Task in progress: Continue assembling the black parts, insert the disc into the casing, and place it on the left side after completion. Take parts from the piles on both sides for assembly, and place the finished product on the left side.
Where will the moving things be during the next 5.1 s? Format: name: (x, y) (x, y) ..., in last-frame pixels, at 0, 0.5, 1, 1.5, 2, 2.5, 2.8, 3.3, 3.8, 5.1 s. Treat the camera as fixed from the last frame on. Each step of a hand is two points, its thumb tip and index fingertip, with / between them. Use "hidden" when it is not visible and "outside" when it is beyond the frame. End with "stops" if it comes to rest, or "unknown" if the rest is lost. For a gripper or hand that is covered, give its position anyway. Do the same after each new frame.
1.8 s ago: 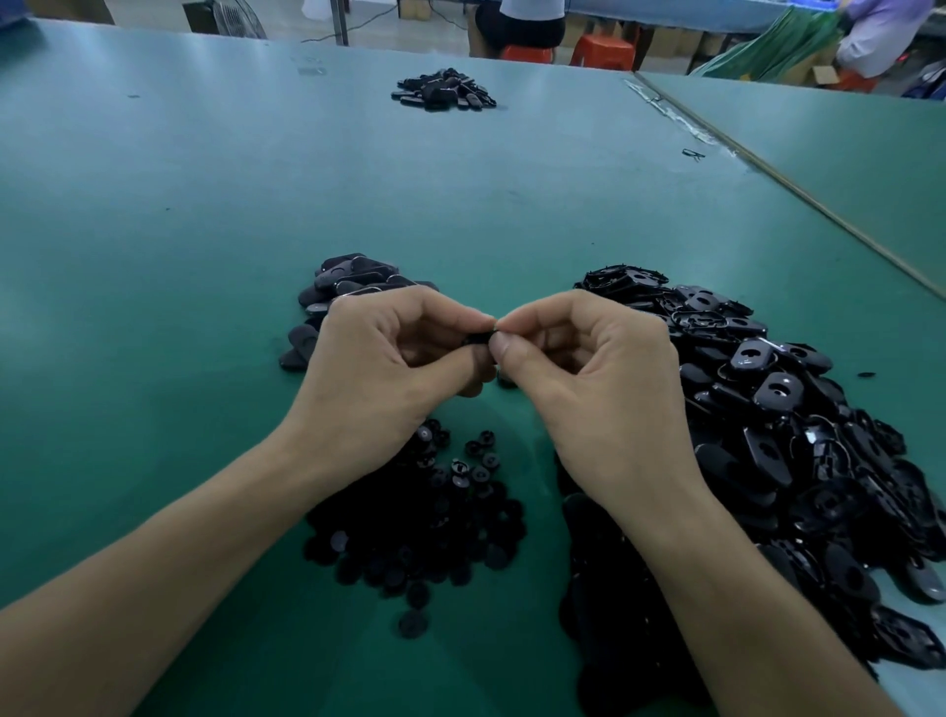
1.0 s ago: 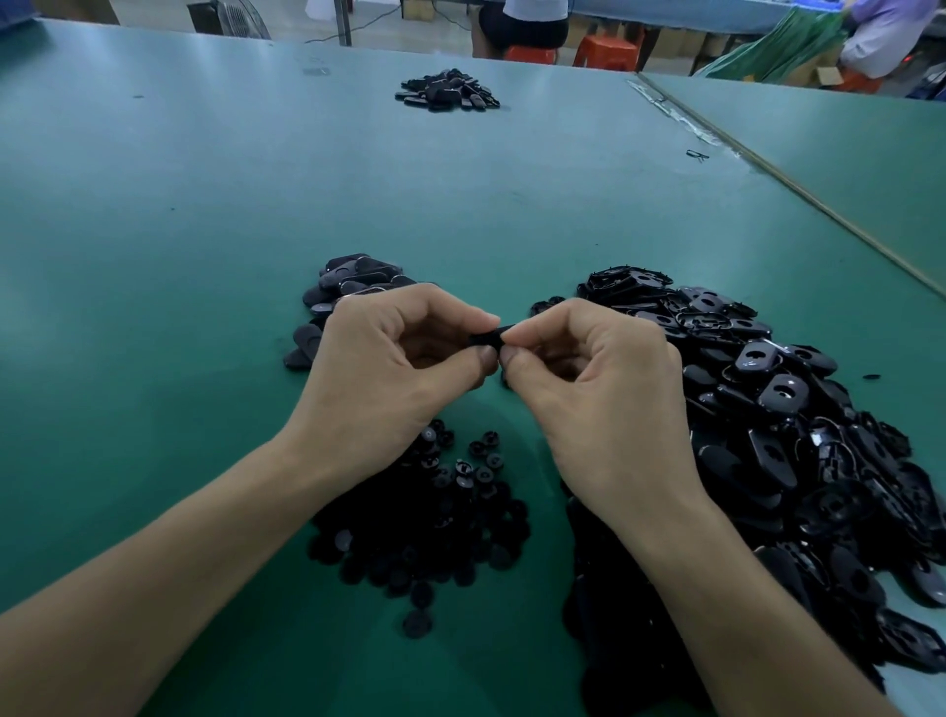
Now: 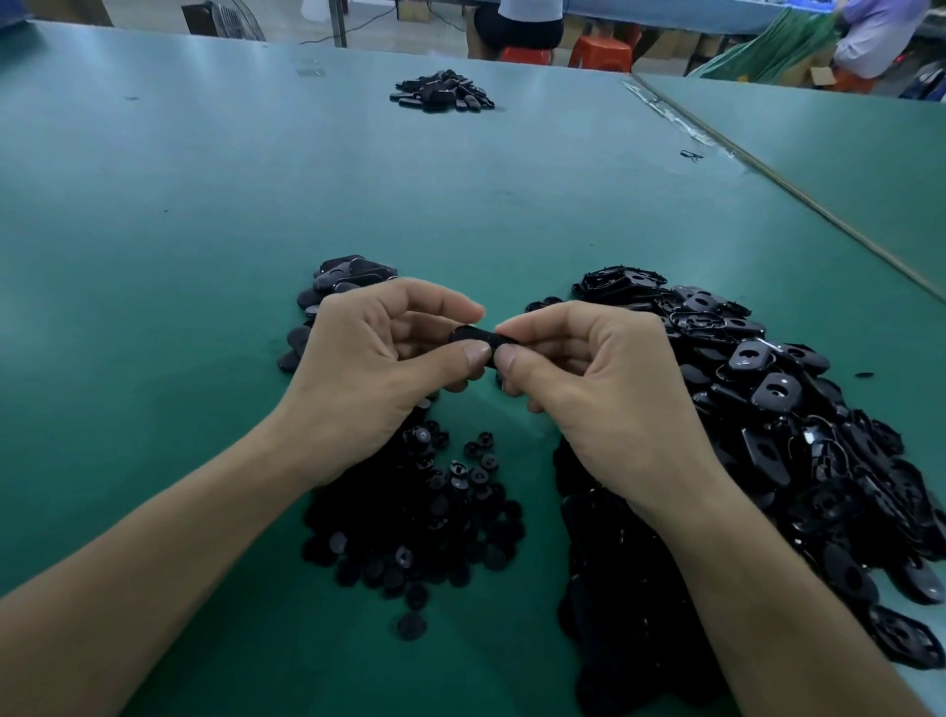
black oval casing with disc: (485, 342) (483, 345) (367, 261) (331, 308) hidden hidden hidden hidden hidden hidden
black oval casing: hidden hidden (522, 372) (504, 373) (513, 379) (487, 334) (441, 297) (438, 296) (441, 304) (445, 312)
small black disc: hidden hidden hidden hidden hidden hidden hidden hidden (438, 434) (459, 382)
left hand: (486, 352)/(483, 314) (498, 366)/(482, 326) (360, 255)/(365, 237) (359, 286)/(377, 270) (416, 287)/(434, 271) (472, 321)/(480, 298) (432, 281)/(436, 270) (427, 274)/(428, 271) (432, 286)/(431, 271) (435, 296)/(439, 281)
right hand: (494, 354)/(493, 343) (496, 351)/(497, 348) (527, 373)/(539, 343) (505, 376)/(523, 331) (526, 374)/(521, 366) (504, 337)/(495, 329) (442, 402)/(466, 363) (418, 433)/(417, 411) (429, 425)/(426, 424) (465, 382)/(438, 366)

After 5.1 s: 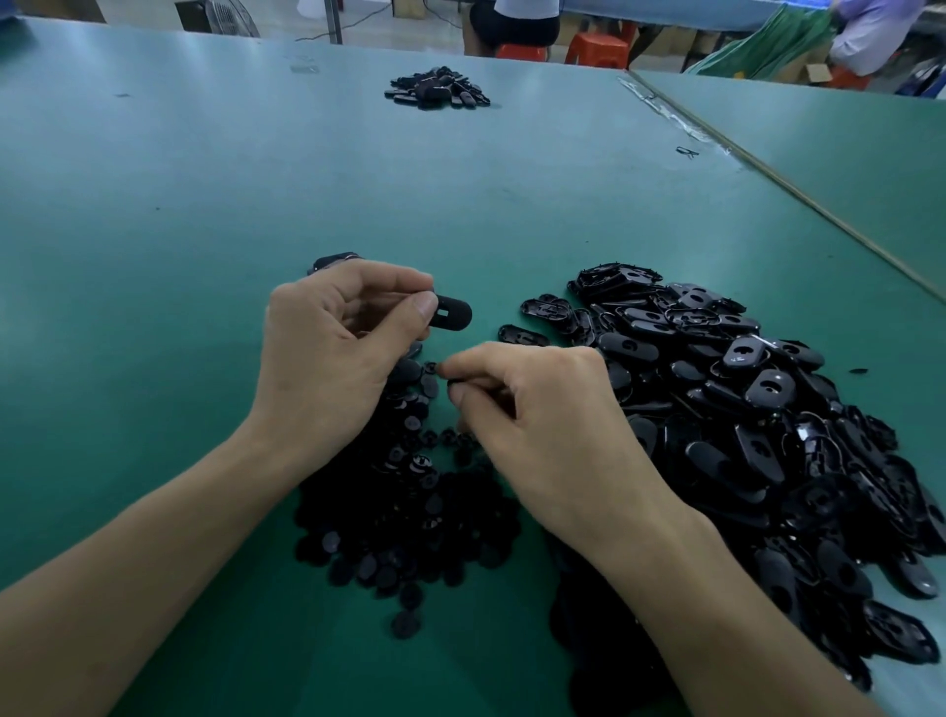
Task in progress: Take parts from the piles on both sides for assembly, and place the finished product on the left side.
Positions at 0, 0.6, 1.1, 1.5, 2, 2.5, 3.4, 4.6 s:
black oval casing: (439, 310) (447, 319) (468, 329) (467, 326) (468, 330) (468, 337) (467, 328) (473, 328)
small black disc: (454, 381) hidden hidden hidden hidden hidden hidden (512, 320)
left hand: (429, 295)/(433, 280) (442, 303)/(441, 287) (475, 330)/(477, 301) (485, 342)/(497, 308) (484, 352)/(498, 313) (487, 353)/(505, 317) (480, 346)/(496, 317) (463, 330)/(466, 309)
right hand: (460, 381)/(432, 365) (468, 353)/(457, 340) (498, 328)/(482, 312) (491, 330)/(481, 322) (490, 334)/(480, 327) (496, 340)/(482, 332) (486, 335)/(479, 327) (511, 321)/(491, 294)

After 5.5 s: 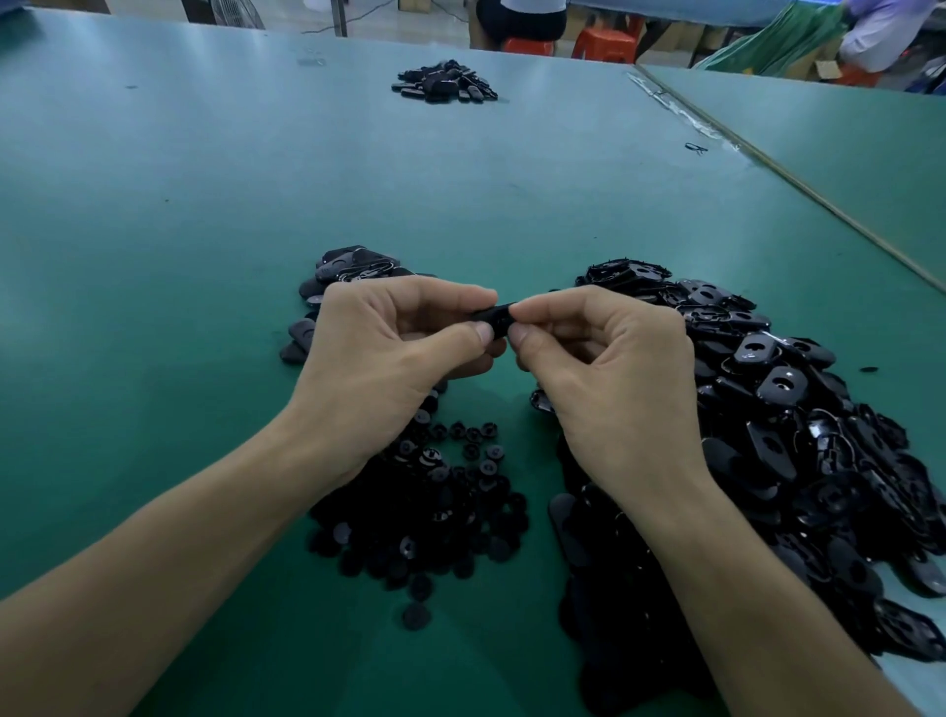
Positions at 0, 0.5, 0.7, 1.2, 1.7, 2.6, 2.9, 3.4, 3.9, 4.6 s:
black oval casing: (492, 318) (499, 320) (498, 322) (499, 323) (502, 330) (486, 330) (481, 329) (493, 324) (500, 332) (380, 273)
left hand: (487, 331)/(498, 302) (487, 337)/(502, 307) (484, 336)/(499, 309) (490, 344)/(501, 312) (498, 353)/(511, 320) (499, 351)/(503, 321) (492, 340)/(494, 315) (487, 336)/(491, 315) (499, 346)/(498, 323) (396, 263)/(389, 245)
right hand: (508, 324)/(503, 311) (511, 326)/(541, 324) (511, 326)/(544, 329) (510, 326)/(544, 327) (510, 332)/(547, 345) (511, 354)/(515, 356) (507, 349)/(508, 354) (505, 336)/(494, 314) (509, 339)/(505, 341) (518, 383)/(545, 361)

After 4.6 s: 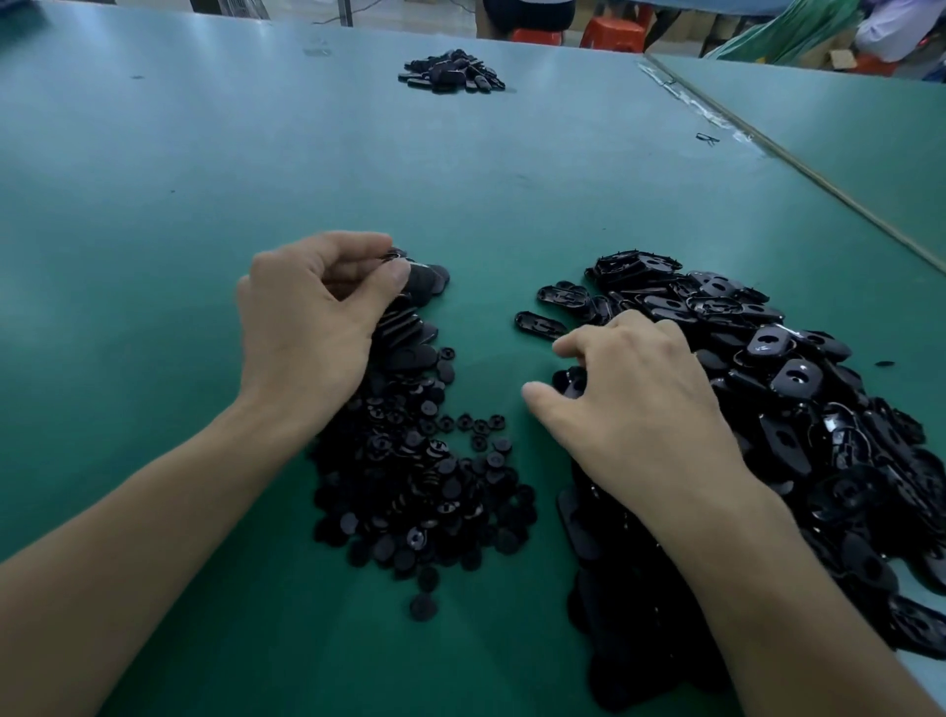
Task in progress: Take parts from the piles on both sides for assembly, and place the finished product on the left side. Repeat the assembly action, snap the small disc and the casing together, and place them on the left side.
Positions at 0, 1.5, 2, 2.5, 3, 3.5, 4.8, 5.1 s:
black oval casing: hidden (515, 305) (503, 293) (457, 287) (466, 271) (477, 275) (490, 302) (502, 309)
small black disc: hidden hidden hidden hidden (463, 419) (470, 395) (523, 309) (517, 316)
left hand: (403, 252)/(396, 234) (514, 321)/(513, 308) (501, 289)/(501, 273) (476, 268)/(486, 248) (467, 290)/(468, 262) (475, 291)/(475, 268) (490, 314)/(486, 285) (497, 328)/(502, 293)
right hand: (526, 373)/(553, 352) (522, 302)/(510, 276) (528, 292)/(529, 294) (457, 416)/(474, 394) (469, 411)/(450, 408) (467, 394)/(460, 397) (519, 313)/(510, 301) (520, 319)/(504, 303)

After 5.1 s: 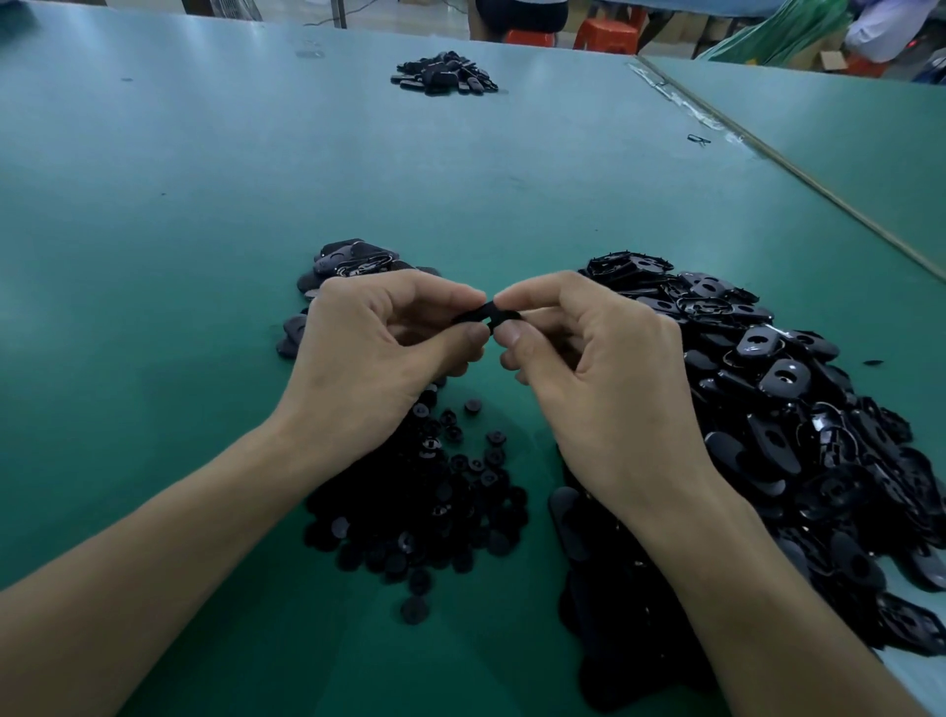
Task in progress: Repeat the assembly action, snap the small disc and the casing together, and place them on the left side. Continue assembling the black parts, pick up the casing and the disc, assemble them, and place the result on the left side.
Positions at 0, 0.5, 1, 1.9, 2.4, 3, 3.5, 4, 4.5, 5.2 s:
black oval casing: (489, 315) (478, 325) (482, 334) (492, 327) (494, 321) (494, 325) (485, 323) (394, 270) (347, 291) hidden
black oval casing: hidden hidden hidden hidden hidden hidden hidden (565, 378) (580, 340) (495, 310)
left hand: (485, 333)/(489, 299) (492, 344)/(497, 313) (507, 351)/(512, 317) (499, 341)/(517, 311) (492, 335)/(493, 301) (499, 336)/(500, 307) (486, 330)/(487, 309) (399, 260)/(395, 239) (383, 277)/(390, 248) (489, 301)/(480, 285)
right hand: (507, 324)/(492, 309) (501, 329)/(482, 303) (503, 337)/(490, 328) (505, 333)/(531, 328) (497, 331)/(490, 286) (505, 333)/(504, 324) (502, 326)/(496, 312) (539, 364)/(531, 360) (527, 319)/(527, 320) (498, 322)/(508, 295)

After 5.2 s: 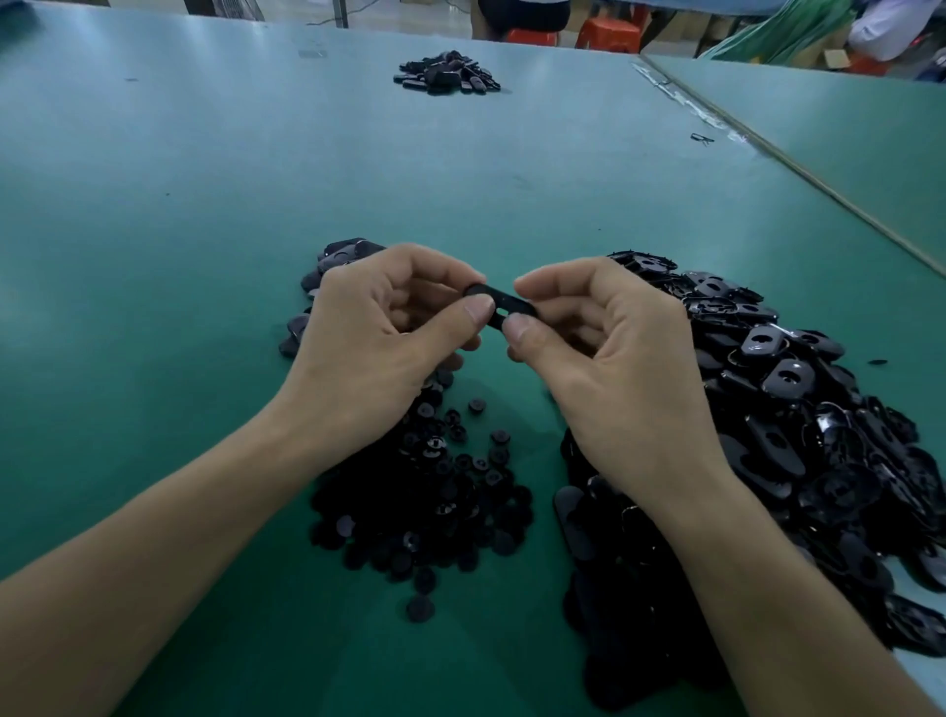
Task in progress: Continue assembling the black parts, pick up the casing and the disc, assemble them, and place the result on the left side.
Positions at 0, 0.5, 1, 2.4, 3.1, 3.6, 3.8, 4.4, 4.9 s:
black oval casing: (501, 308) (498, 318) (468, 292) (471, 302) (495, 311) (499, 311) (505, 307) (508, 311) (497, 308)
small black disc: hidden hidden (453, 421) (480, 344) (499, 330) (511, 321) (514, 321) (517, 322) hidden
left hand: (496, 299)/(486, 283) (504, 307)/(492, 293) (452, 272)/(457, 270) (462, 285)/(460, 282) (505, 333)/(507, 308) (502, 331)/(504, 306) (499, 329)/(502, 304) (509, 333)/(509, 305) (494, 322)/(502, 304)
right hand: (505, 320)/(514, 292) (510, 309)/(502, 295) (446, 417)/(443, 413) (468, 355)/(477, 339) (512, 319)/(511, 312) (516, 323)/(516, 324) (521, 322)/(521, 326) (518, 328)/(523, 329) (508, 327)/(506, 329)

